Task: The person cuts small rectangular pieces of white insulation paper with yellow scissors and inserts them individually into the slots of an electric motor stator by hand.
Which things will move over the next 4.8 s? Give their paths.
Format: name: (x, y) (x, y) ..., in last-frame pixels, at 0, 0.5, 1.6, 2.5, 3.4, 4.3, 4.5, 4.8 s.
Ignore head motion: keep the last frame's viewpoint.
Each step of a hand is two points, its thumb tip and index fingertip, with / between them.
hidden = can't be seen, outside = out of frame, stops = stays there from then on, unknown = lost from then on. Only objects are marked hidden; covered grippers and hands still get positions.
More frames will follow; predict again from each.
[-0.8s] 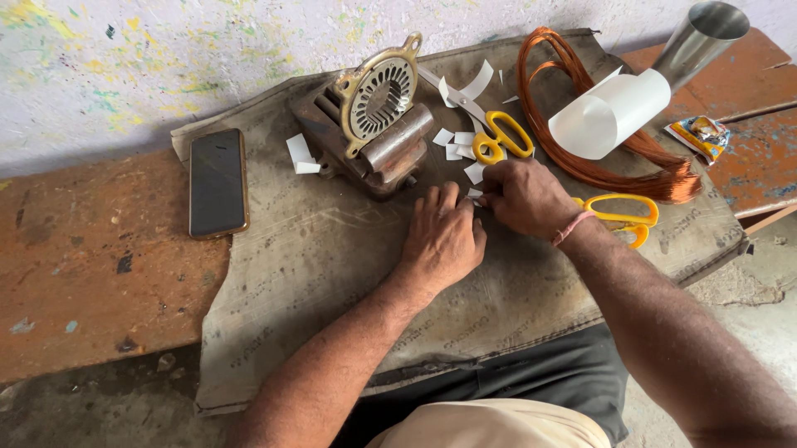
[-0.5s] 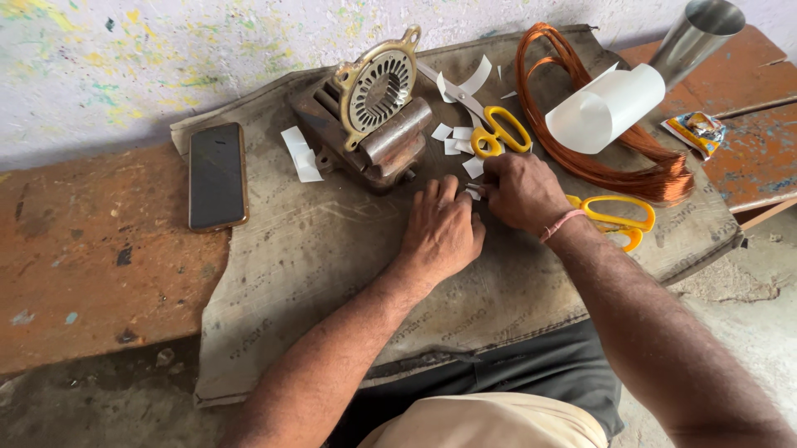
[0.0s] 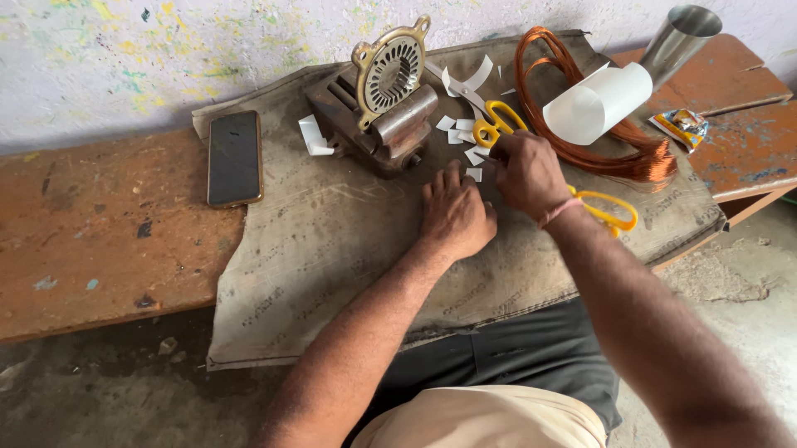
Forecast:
small white insulation paper piece: hidden hidden hidden (444, 128) (438, 173) (410, 167) (402, 163) (400, 148)
left hand: (485, 211)/(468, 184) (455, 192)/(469, 153) (470, 163)/(479, 152) (416, 166)/(417, 151) (432, 176)/(430, 174) (409, 170)/(409, 169) (405, 166)/(404, 164) (391, 144)/(392, 142)
right hand: (489, 163)/(493, 160) (497, 191)/(478, 181) (504, 196)/(490, 185) (453, 153)/(443, 141) (441, 179)/(443, 176) (423, 186)/(405, 160) (418, 179)/(408, 163) (412, 154)/(408, 140)

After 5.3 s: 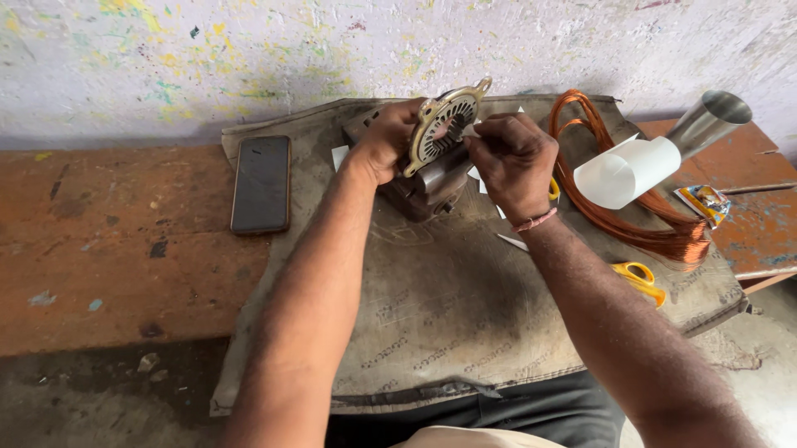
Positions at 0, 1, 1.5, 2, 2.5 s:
right hand: (470, 137)/(478, 130) (470, 150)/(469, 143) (468, 132)/(471, 126) (465, 143)/(466, 138) (480, 138)/(486, 127)

